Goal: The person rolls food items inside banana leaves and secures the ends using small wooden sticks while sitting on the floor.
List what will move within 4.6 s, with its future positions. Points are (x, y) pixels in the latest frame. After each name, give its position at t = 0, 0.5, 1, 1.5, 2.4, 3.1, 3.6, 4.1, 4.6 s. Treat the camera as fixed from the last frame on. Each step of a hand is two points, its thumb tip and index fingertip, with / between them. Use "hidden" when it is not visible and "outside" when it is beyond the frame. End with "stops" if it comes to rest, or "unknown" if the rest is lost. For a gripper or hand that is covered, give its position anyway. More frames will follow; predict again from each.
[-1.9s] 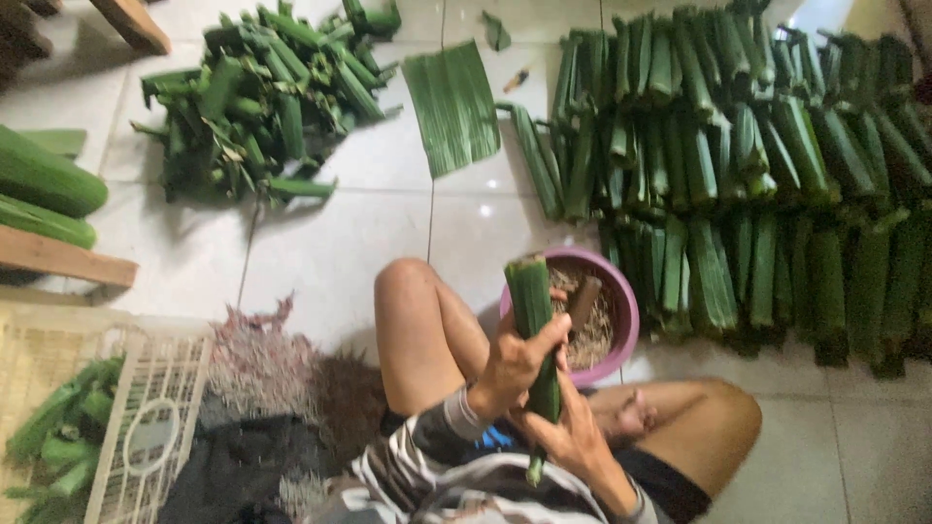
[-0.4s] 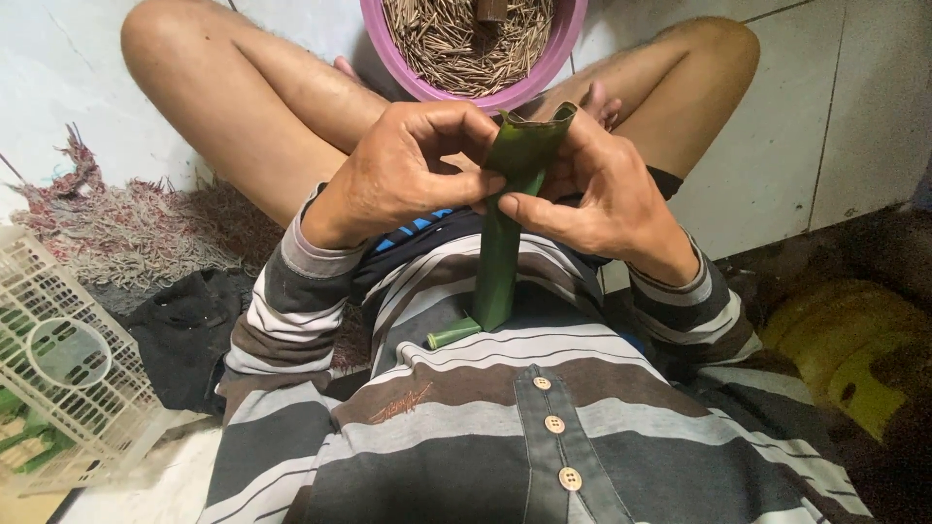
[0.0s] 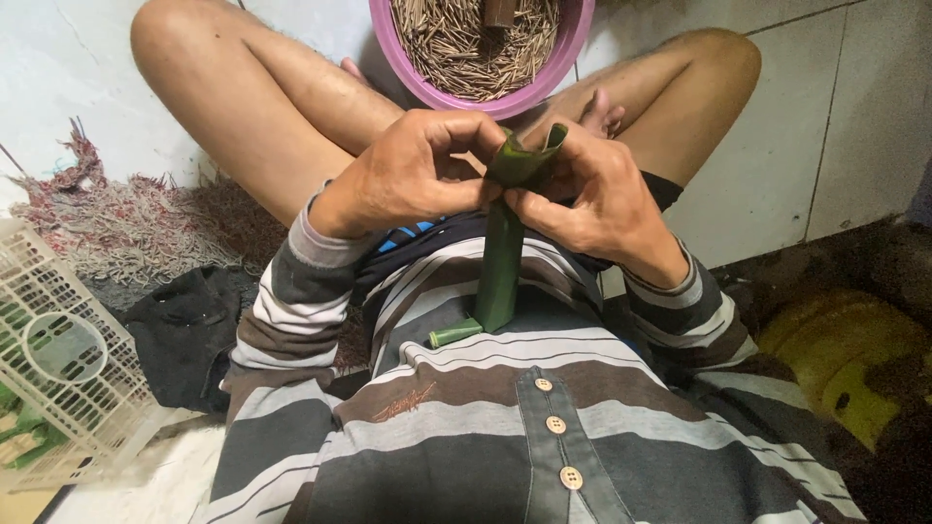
rolled banana leaf tube: (504, 245) (503, 248) (492, 260) (496, 257) (462, 228) (469, 264) (471, 246) (480, 248) (480, 251)
left hand: (502, 198)/(510, 170) (503, 189)/(517, 162) (499, 210)/(500, 188) (496, 195)/(501, 185) (461, 171)/(447, 158) (444, 192)/(436, 185) (456, 183)/(451, 163) (456, 179)/(468, 169) (470, 188)/(479, 169)
right hand: (511, 197)/(519, 170) (532, 178)/(519, 160) (510, 199)/(509, 176) (513, 200)/(512, 172) outside (481, 205)/(476, 193) (481, 188)/(477, 179) (494, 180)/(497, 172) (490, 184)/(491, 175)

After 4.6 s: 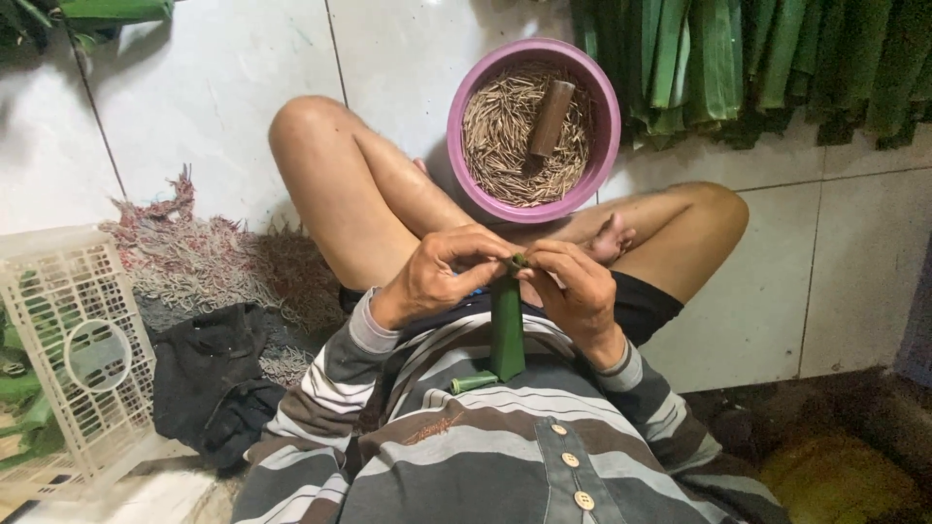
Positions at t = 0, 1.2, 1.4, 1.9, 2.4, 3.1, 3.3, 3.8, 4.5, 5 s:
rolled banana leaf tube: (507, 322) (531, 223) (533, 221) (536, 247) (296, 83) hidden hidden hidden hidden hidden
rolled banana leaf tube: hidden hidden hidden hidden hidden hidden hidden (661, 9) (597, 135) (488, 206)
left hand: (507, 270)/(517, 256) (451, 232)/(468, 210) (453, 227)/(470, 209) (432, 209)/(464, 165) (339, 135)/(331, 109) (302, 67)/(293, 45) (293, 153)/(256, 129) (341, 183)/(279, 158) (410, 172)/(359, 144) (522, 233)/(498, 186)
right hand: (522, 269)/(524, 263) (585, 240)/(588, 188) (586, 237)/(588, 188) (641, 236)/(631, 215) (549, 203)/(544, 167) (565, 205)/(557, 186) (624, 145)/(627, 131) (640, 52)/(673, 41) (617, 162)/(602, 147) (535, 268)/(533, 198)

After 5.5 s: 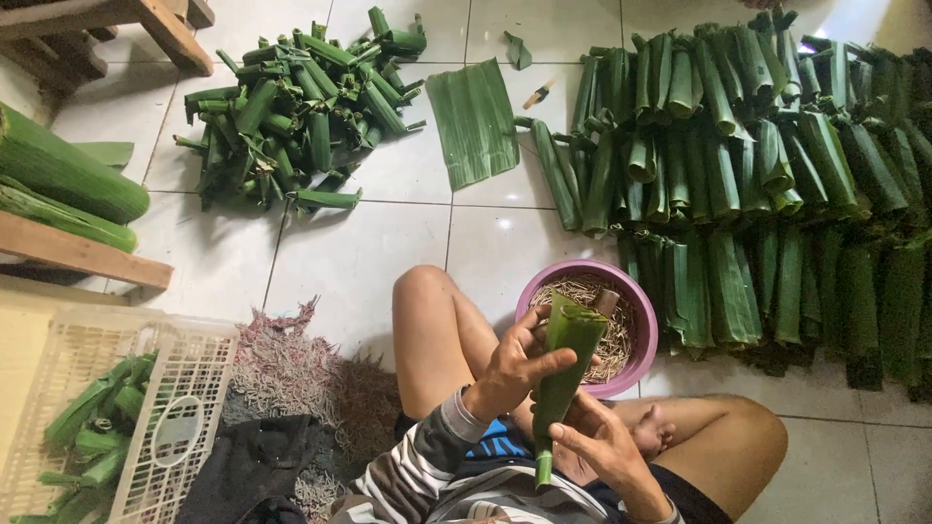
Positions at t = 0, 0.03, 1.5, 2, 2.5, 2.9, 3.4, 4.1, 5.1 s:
rolled banana leaf tube: (559, 371) (561, 371) (550, 372) (566, 363) (566, 362) (556, 366) (566, 366) (581, 366) (563, 374)
left hand: (572, 357)/(572, 315) (572, 355)/(574, 317) (585, 344)/(564, 292) (587, 357)/(580, 301) (585, 355)/(581, 300) (561, 332)/(556, 279) (557, 325)/(534, 272) (560, 327)/(535, 271) (568, 346)/(559, 285)
right hand: (551, 430)/(543, 385) (552, 429)/(543, 384) (533, 426)/(561, 384) (549, 411)/(584, 370) (549, 409)/(581, 372) (547, 409)/(568, 373) (548, 407)/(571, 371) (551, 409)/(578, 383) (536, 420)/(559, 376)

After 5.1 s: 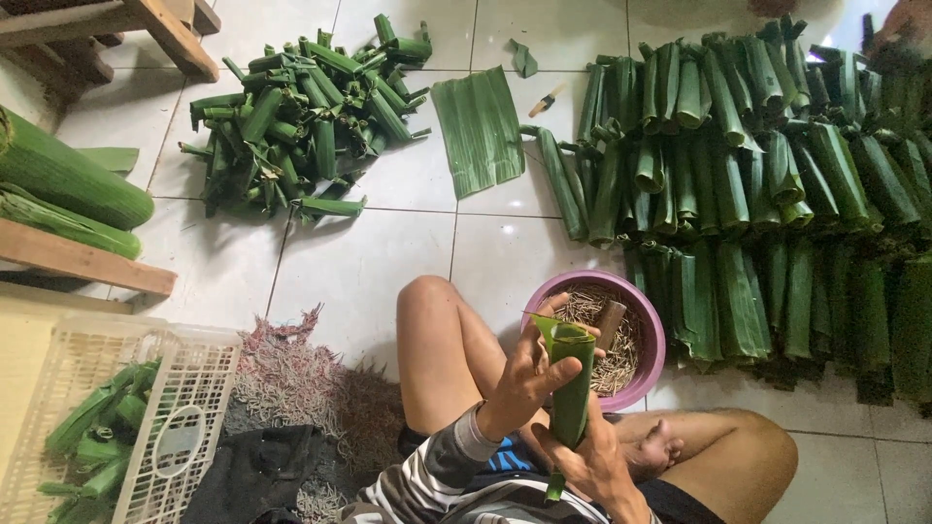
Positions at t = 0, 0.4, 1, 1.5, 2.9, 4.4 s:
rolled banana leaf tube: (569, 390) (567, 387) (530, 361) (526, 353) (533, 344) (593, 401)
left hand: (576, 364)/(566, 300) (537, 347)/(550, 285) (511, 320)/(535, 283) (543, 323)/(532, 288) (552, 324)/(548, 298) (581, 417)/(603, 383)
right hand: (541, 435)/(564, 389) (534, 441)/(547, 389) (508, 422)/(520, 361) (520, 415)/(548, 360) (524, 395)/(557, 343) (614, 392)/(625, 415)

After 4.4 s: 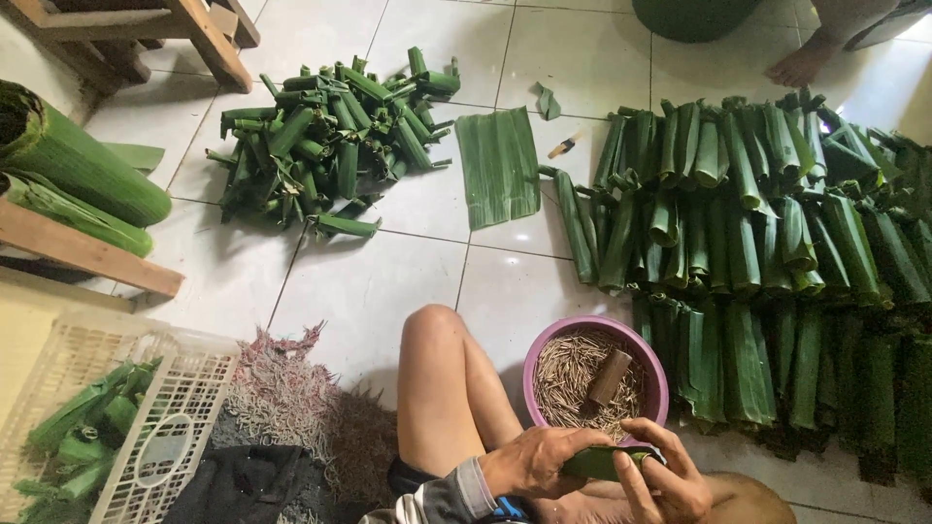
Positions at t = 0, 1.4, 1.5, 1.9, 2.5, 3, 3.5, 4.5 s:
rolled banana leaf tube: (600, 463) (545, 427) stops
left hand: (587, 478)/(611, 444) (581, 399)/(571, 348) (582, 401)/(570, 350) (579, 396)/(568, 359) (587, 405)/(573, 355) (591, 409)/(580, 360) stops
right hand: (624, 457)/(633, 481) (530, 489)/(548, 430) (528, 488)/(556, 422) (527, 479)/(563, 419) (529, 480)/(563, 424) (522, 487)/(556, 425) (524, 492)/(572, 433) (525, 486)/(565, 426)

